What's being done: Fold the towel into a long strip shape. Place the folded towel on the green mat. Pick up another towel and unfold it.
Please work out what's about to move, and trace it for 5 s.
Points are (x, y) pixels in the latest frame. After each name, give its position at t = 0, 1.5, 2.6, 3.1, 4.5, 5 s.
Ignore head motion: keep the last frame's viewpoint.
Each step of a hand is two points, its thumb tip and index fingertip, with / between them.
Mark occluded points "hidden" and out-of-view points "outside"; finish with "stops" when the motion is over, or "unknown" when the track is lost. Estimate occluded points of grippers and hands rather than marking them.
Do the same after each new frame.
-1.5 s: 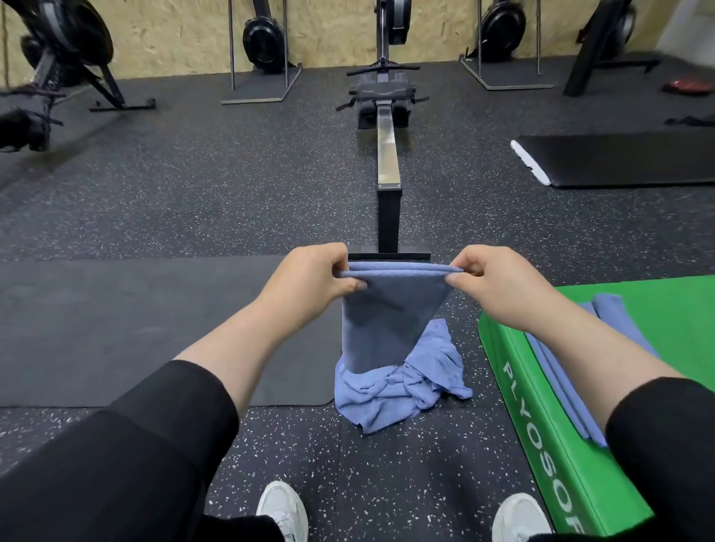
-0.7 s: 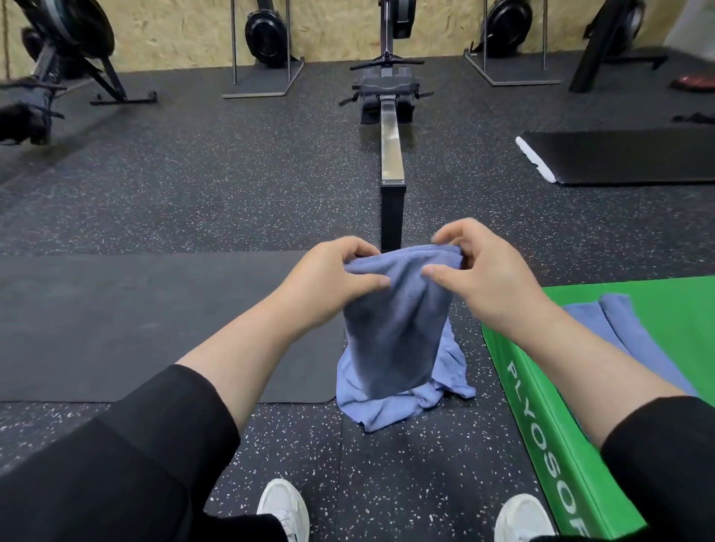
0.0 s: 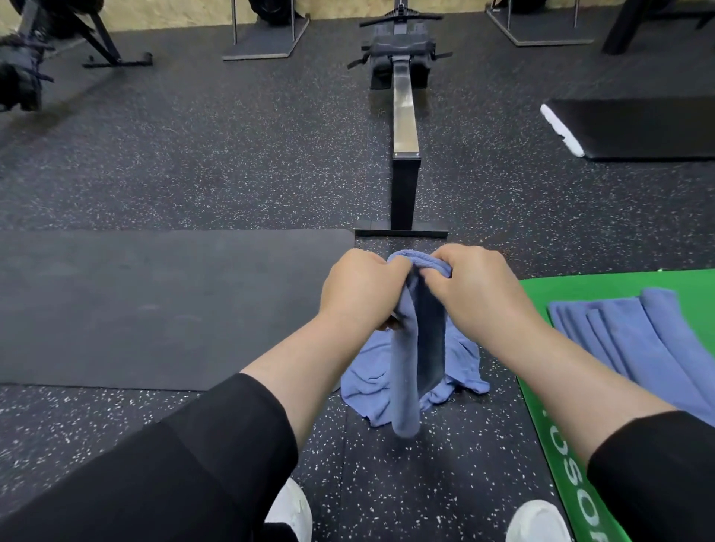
blue towel: (417, 339) (419, 261) (637, 317) (643, 365) (653, 330) (653, 330)
left hand: (399, 269)/(388, 288) (405, 176)/(411, 177) (636, 184)/(633, 195) (641, 270)/(643, 269) (398, 327)/(392, 328) (397, 343)/(395, 340)
right hand: (430, 265)/(435, 278) (423, 293)/(419, 278) outside outside (477, 325)/(467, 317) (451, 380)/(439, 372)

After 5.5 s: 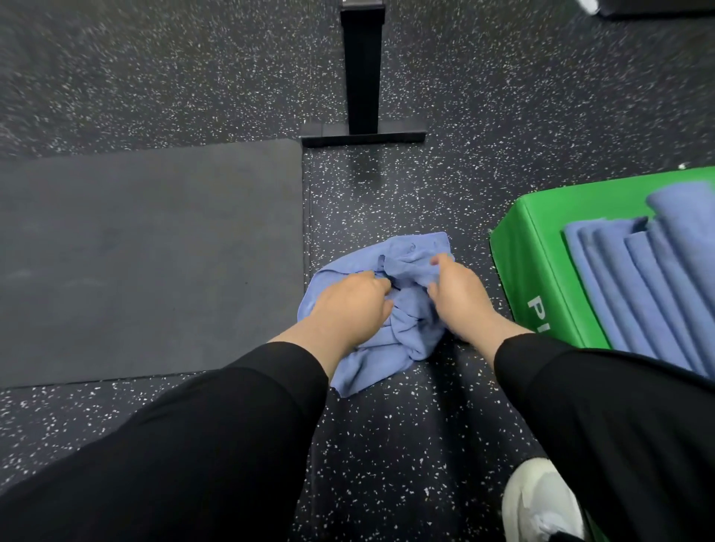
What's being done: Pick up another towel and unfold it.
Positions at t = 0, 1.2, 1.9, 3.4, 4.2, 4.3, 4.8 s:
blue towel: (416, 293) (461, 360) (395, 340) (419, 320) (401, 325) (399, 325) (386, 280)
left hand: (384, 297)/(377, 297) (507, 297)/(475, 179) (493, 105)/(492, 132) (439, 78)/(413, 166) (399, 117)/(397, 132) (373, 103)/(337, 170) outside

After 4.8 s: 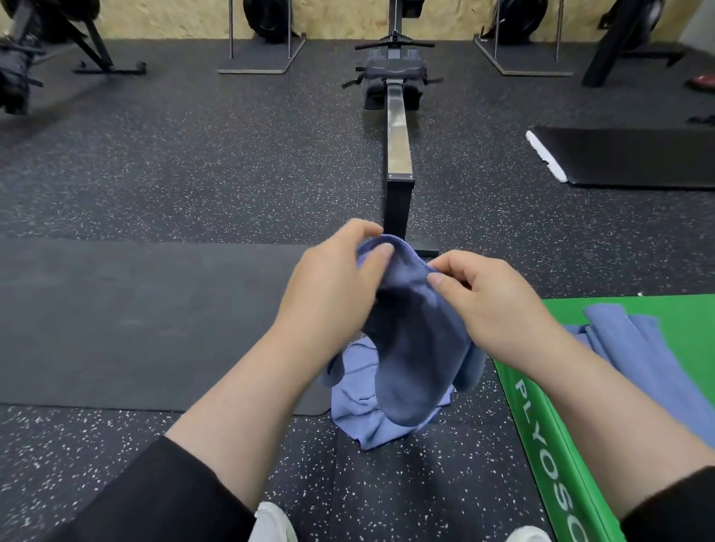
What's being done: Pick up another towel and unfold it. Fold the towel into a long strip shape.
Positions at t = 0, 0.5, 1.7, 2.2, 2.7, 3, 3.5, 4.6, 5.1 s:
blue towel: (411, 335) (415, 365) (426, 351) (404, 339) (402, 360) (401, 362) (418, 341) (436, 361) (445, 362)
left hand: (383, 245)/(384, 233) (418, 272)/(405, 283) (414, 289)/(424, 269) (365, 247)/(362, 267) (355, 250)/(348, 278) (373, 249)/(359, 280) (430, 267)/(434, 282) (411, 320)/(406, 336) (280, 346)/(299, 345)
right hand: (431, 275)/(423, 287) (420, 278)/(423, 283) (419, 281)/(411, 285) (431, 282)/(466, 305) (442, 287)/(444, 305) (439, 300)/(446, 319) (438, 279)/(416, 294) (502, 269)/(472, 277) (568, 286)/(533, 291)

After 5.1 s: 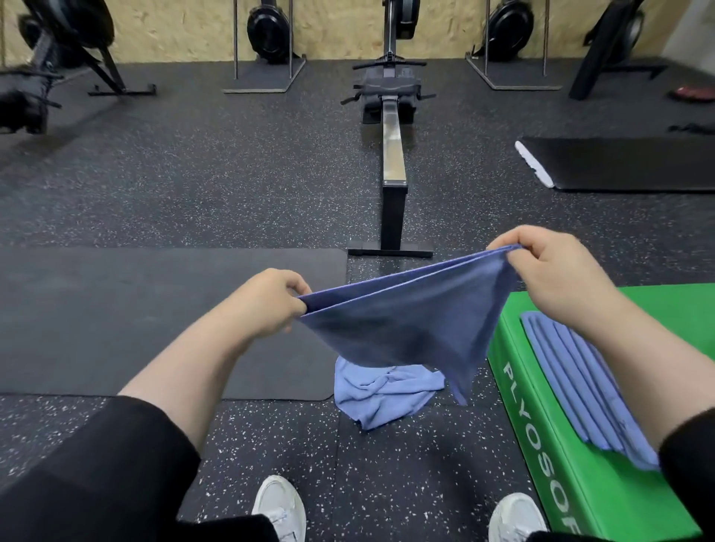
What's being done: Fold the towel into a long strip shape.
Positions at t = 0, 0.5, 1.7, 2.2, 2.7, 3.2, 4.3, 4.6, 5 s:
blue towel: (425, 318) (402, 342) (396, 325) (384, 392) (397, 338) (388, 330) (388, 325) (389, 336) (406, 313)
left hand: (292, 311)/(307, 310) (291, 278)/(315, 273) (349, 244)/(348, 260) (407, 255)/(391, 262) (335, 339)/(313, 342) (269, 280)/(266, 294) (268, 279)/(274, 290) (268, 277)/(271, 291) (291, 260)/(294, 276)
right hand: (519, 255)/(491, 259) (521, 274)/(506, 279) (520, 299)/(507, 284) (389, 282)/(411, 298) (484, 250)/(477, 258) (505, 267)/(498, 273) (501, 267)/(494, 273) (513, 262)/(505, 268) (514, 257)/(512, 273)

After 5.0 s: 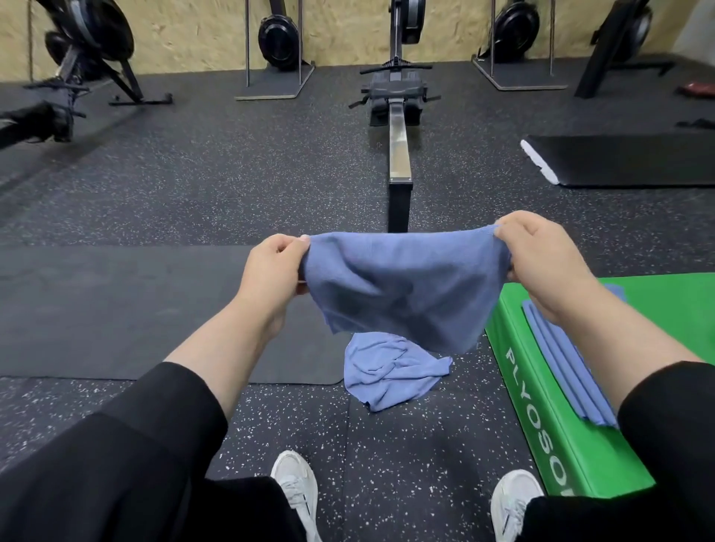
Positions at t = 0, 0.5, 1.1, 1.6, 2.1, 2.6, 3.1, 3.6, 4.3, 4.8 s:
blue towel: (407, 283) (410, 344) (411, 314) (414, 296) (414, 300) (395, 293) (392, 283) (416, 289) (400, 282) (398, 285)
left hand: (306, 238)/(309, 252) (407, 264)/(405, 276) (414, 261)/(425, 263) (399, 277)/(401, 264) (379, 285)/(361, 296) (364, 277)/(346, 271) (360, 246)/(362, 252) (398, 266)/(383, 283) (385, 254)/(406, 264) (397, 238)/(398, 239)
right hand: (500, 232)/(499, 247) (427, 273)/(416, 276) (414, 251)/(398, 257) (425, 261)/(413, 260) (440, 258)/(431, 261) (438, 260)/(434, 266) (428, 251)/(425, 249) (424, 250)/(433, 255) (409, 266)/(399, 249) (401, 266)/(399, 250)

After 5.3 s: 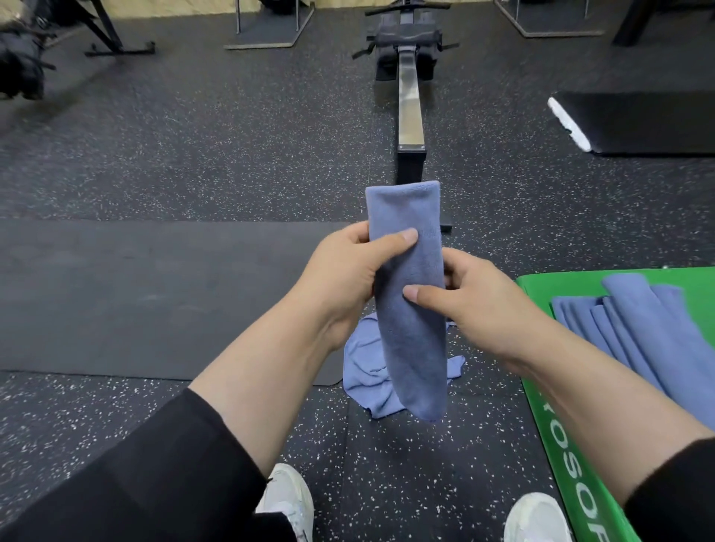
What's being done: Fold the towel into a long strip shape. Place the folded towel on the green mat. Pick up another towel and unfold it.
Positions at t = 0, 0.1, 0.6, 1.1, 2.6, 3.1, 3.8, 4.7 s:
blue towel: (410, 300) (411, 299) (500, 247) outside (681, 386) (673, 358) (673, 358) hidden
left hand: (409, 237)/(411, 234) (408, 231)/(411, 229) (487, 140)/(490, 137) outside outside/(703, 333) outside (419, 309)/(413, 312) (396, 346)/(392, 343)
right hand: (408, 292)/(402, 271) (408, 292)/(405, 272) (509, 330)/(512, 313) outside outside outside (494, 329)/(494, 326) (441, 354)/(430, 346)

